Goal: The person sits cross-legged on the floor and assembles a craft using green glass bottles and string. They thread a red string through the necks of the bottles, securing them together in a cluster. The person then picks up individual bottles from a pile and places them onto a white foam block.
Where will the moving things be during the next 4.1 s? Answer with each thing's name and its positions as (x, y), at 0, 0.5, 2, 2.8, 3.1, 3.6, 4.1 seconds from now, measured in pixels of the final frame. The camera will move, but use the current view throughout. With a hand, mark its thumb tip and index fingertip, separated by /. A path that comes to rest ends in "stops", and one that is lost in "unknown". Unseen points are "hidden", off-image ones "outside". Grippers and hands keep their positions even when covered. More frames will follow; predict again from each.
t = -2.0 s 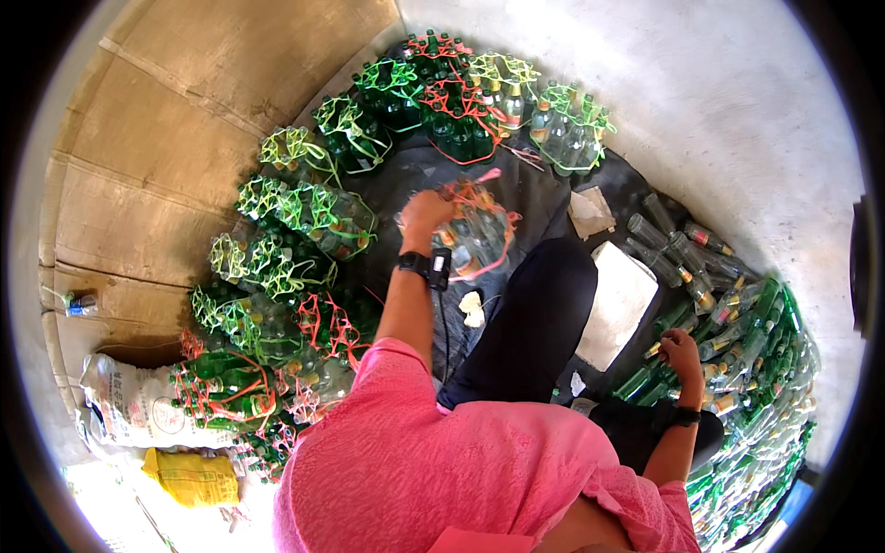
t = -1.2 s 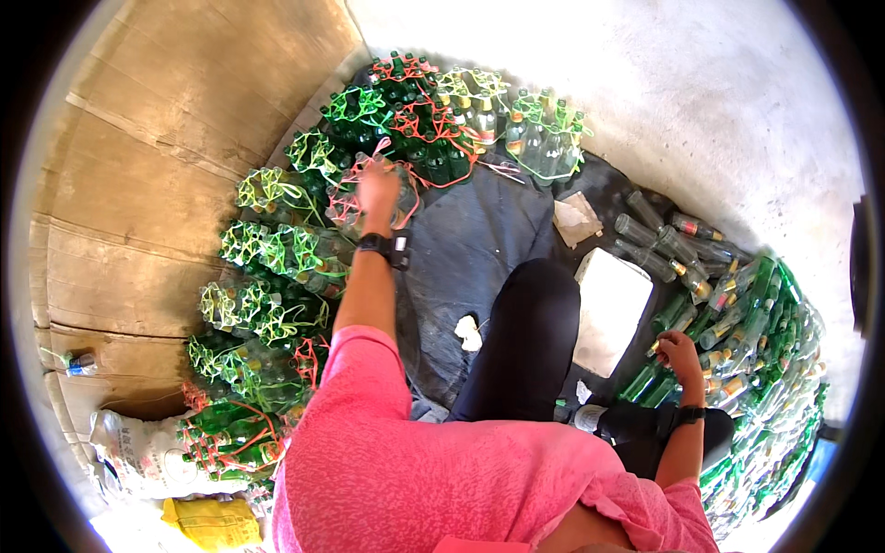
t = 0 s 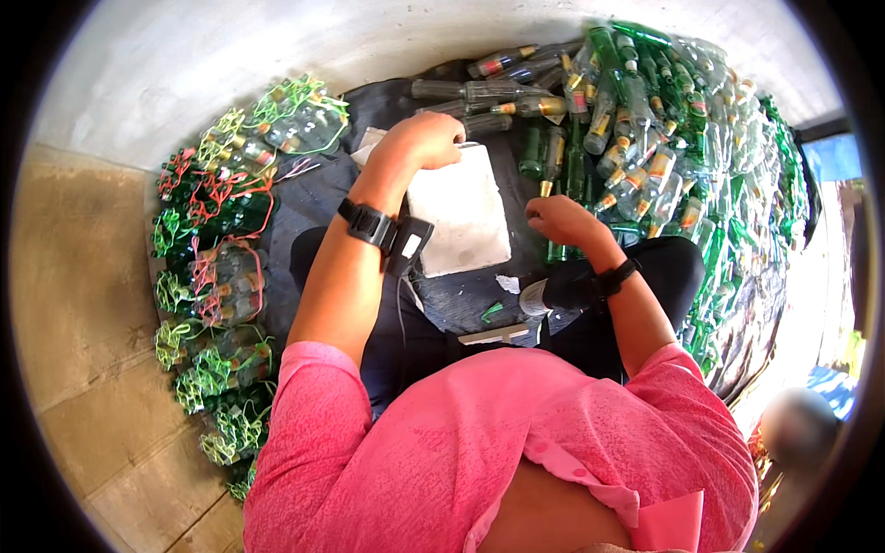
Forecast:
green glass bottle: (556, 245) (556, 245) hidden (554, 223) (507, 188) (468, 233) (469, 250)
left hand: (453, 153)/(456, 139) (456, 151)/(460, 137) (528, 250)/(522, 237) (472, 183)/(472, 187) (498, 156)/(472, 107) (480, 223)/(463, 211) (484, 236)/(467, 226)
right hand: (534, 221)/(533, 217) (602, 151)/(599, 140) (550, 242)/(559, 238) (542, 214)/(553, 213) (496, 219)/(513, 182) (467, 258)/(473, 215) (493, 240)/(495, 216)

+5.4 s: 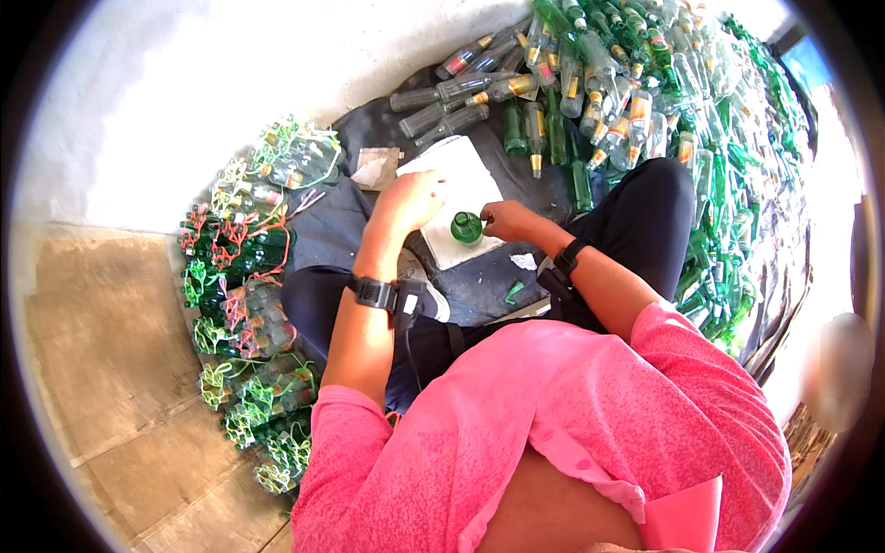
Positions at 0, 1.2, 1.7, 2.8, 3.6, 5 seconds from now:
green glass bottle: (514, 127) (514, 127) (514, 127) (512, 146) (460, 81) (442, 171)
left hand: (440, 199)/(443, 181) (408, 157)/(404, 139) (416, 155)/(412, 139) (421, 159)/(418, 144) (402, 101)/(389, 87) (440, 163)/(422, 152)
right hand: (485, 231)/(485, 219) (516, 213)/(514, 215) (522, 170)/(532, 172) (508, 170)/(517, 180) (502, 113)/(502, 112) (488, 136)/(484, 128)

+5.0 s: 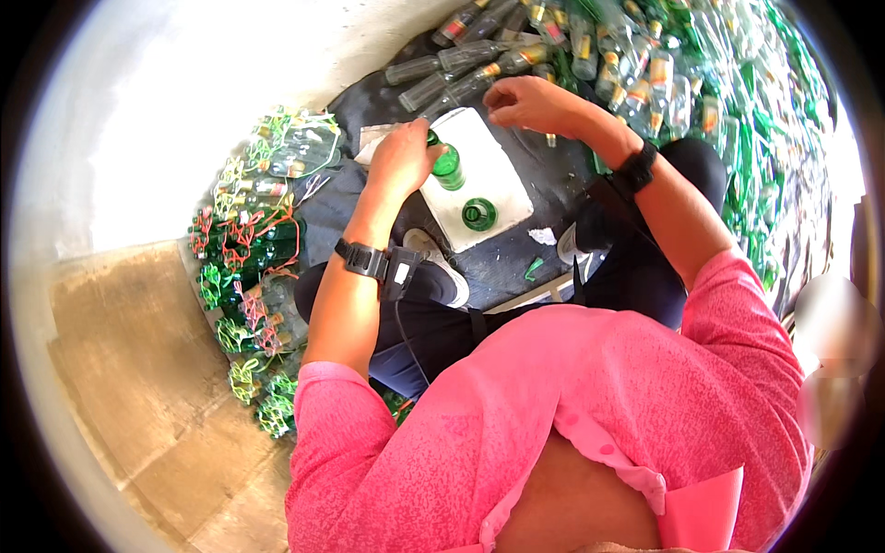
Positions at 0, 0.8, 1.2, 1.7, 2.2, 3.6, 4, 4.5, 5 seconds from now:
green glass bottle: (445, 162) (458, 178) stops
left hand: (444, 148)/(422, 138) (449, 179)/(429, 167) (449, 193)/(438, 174) (454, 187)/(444, 172) (458, 179)/(450, 185) (424, 141)/(423, 133) (429, 147)/(426, 136) (434, 150)/(427, 143) (435, 159)/(430, 145)
right hand: (494, 118)/(489, 106) (497, 116)/(495, 103) (498, 119)/(495, 106) (508, 118)/(506, 106) (525, 149)/(522, 144) (532, 130)/(533, 133) (550, 173)/(550, 176) (574, 129)/(578, 128) (573, 114)/(586, 108)

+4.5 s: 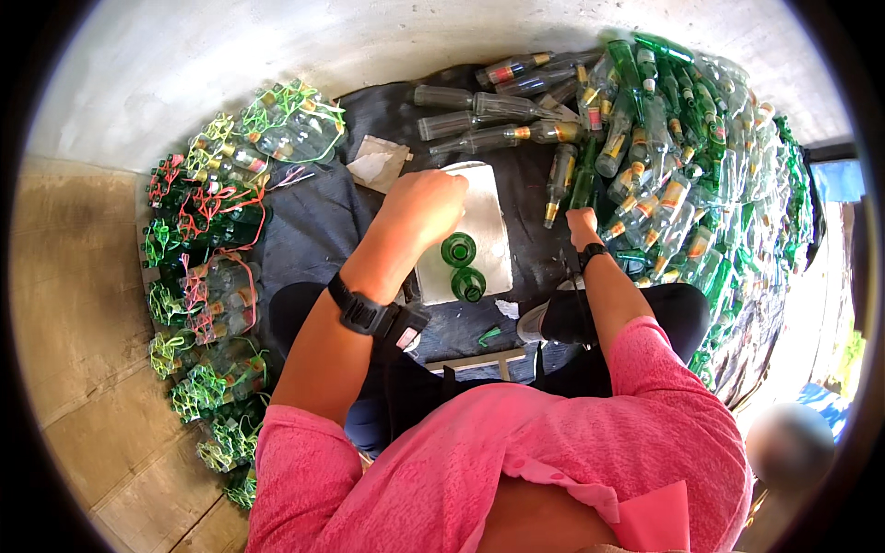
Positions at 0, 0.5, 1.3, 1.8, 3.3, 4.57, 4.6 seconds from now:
green glass bottle: (585, 180) (586, 170) (575, 174) (534, 174) (458, 214) (451, 215) (451, 216)
left hand: (454, 210)/(448, 199) (453, 221)/(450, 202) (454, 175)/(455, 159) (473, 113)/(473, 124) (453, 187)/(441, 177) (427, 199)/(440, 192) (427, 199)/(440, 192)
right hand: (571, 214)/(573, 214) (574, 199)/(588, 197) (562, 190)/(578, 179) (548, 189)/(552, 133) (562, 189)/(561, 157) (563, 194)/(564, 166) (564, 194)/(564, 166)

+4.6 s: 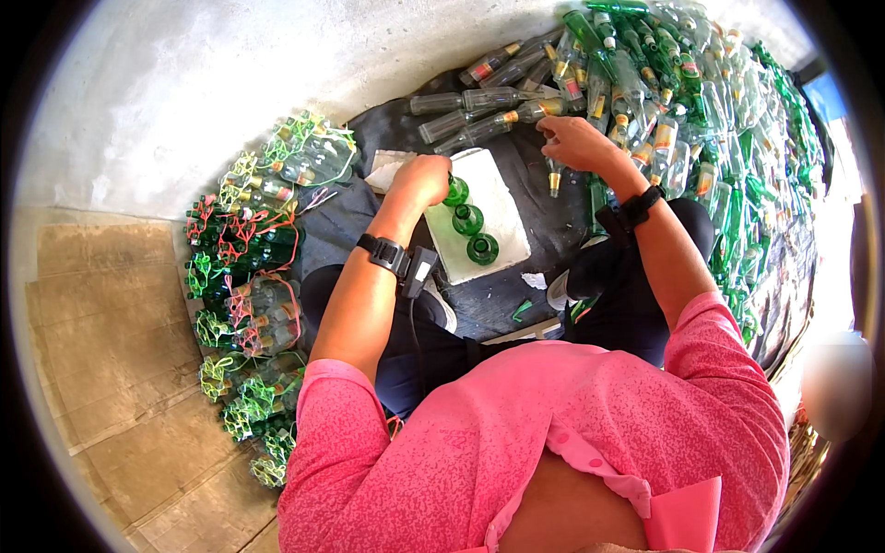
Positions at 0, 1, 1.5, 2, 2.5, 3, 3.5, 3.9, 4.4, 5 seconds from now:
left hand: (433, 182)/(443, 176) (436, 171)/(432, 166) (436, 167)/(432, 162) (464, 178)/(447, 184) (460, 177)/(448, 180) (460, 177)/(447, 179) (465, 179)/(448, 178) (449, 148)/(435, 149) (442, 152)/(434, 143) (442, 161)/(435, 151)
right hand: (547, 149)/(544, 128) (568, 143)/(569, 126) (572, 155)/(571, 138) (572, 154)/(574, 145) (571, 158)/(571, 141) (571, 158)/(570, 142) (569, 156)/(570, 145) (582, 157)/(584, 151) (589, 215)/(594, 216) (590, 217)/(604, 214)

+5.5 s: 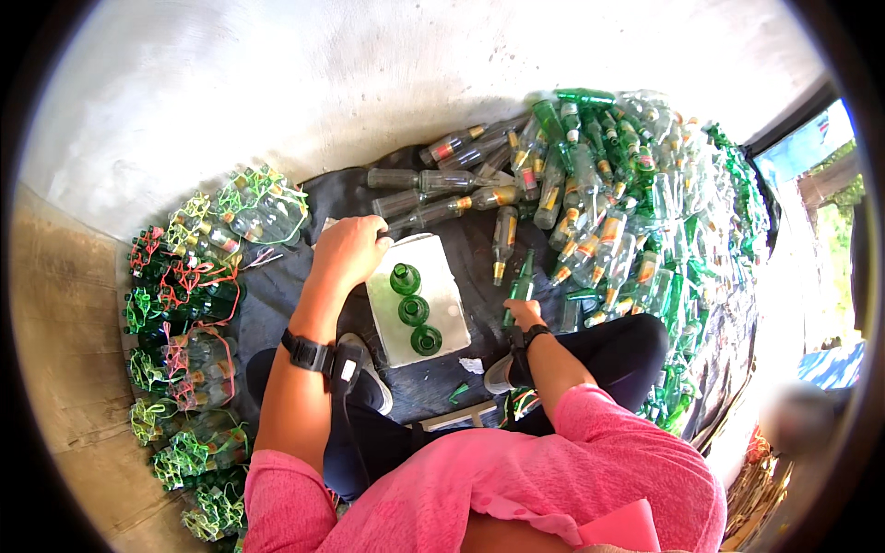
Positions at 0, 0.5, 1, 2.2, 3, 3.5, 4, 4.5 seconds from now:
green glass bottle: (521, 292) (453, 188) (383, 174) (394, 241) (397, 252) stops
left hand: (386, 242)/(379, 232) (396, 179)/(400, 166) (336, 148)/(336, 152) (394, 225)/(376, 215) (407, 233)/(385, 233) (567, 403)/(565, 377) (559, 401)/(517, 382) (382, 247)/(359, 247)
right hand: (504, 304)/(513, 311) (481, 228)/(496, 178) (420, 196)/(418, 149) (456, 201)/(455, 187) (467, 214)/(466, 201) (474, 212)/(474, 195) (489, 194)/(492, 179) (653, 221)/(644, 208)

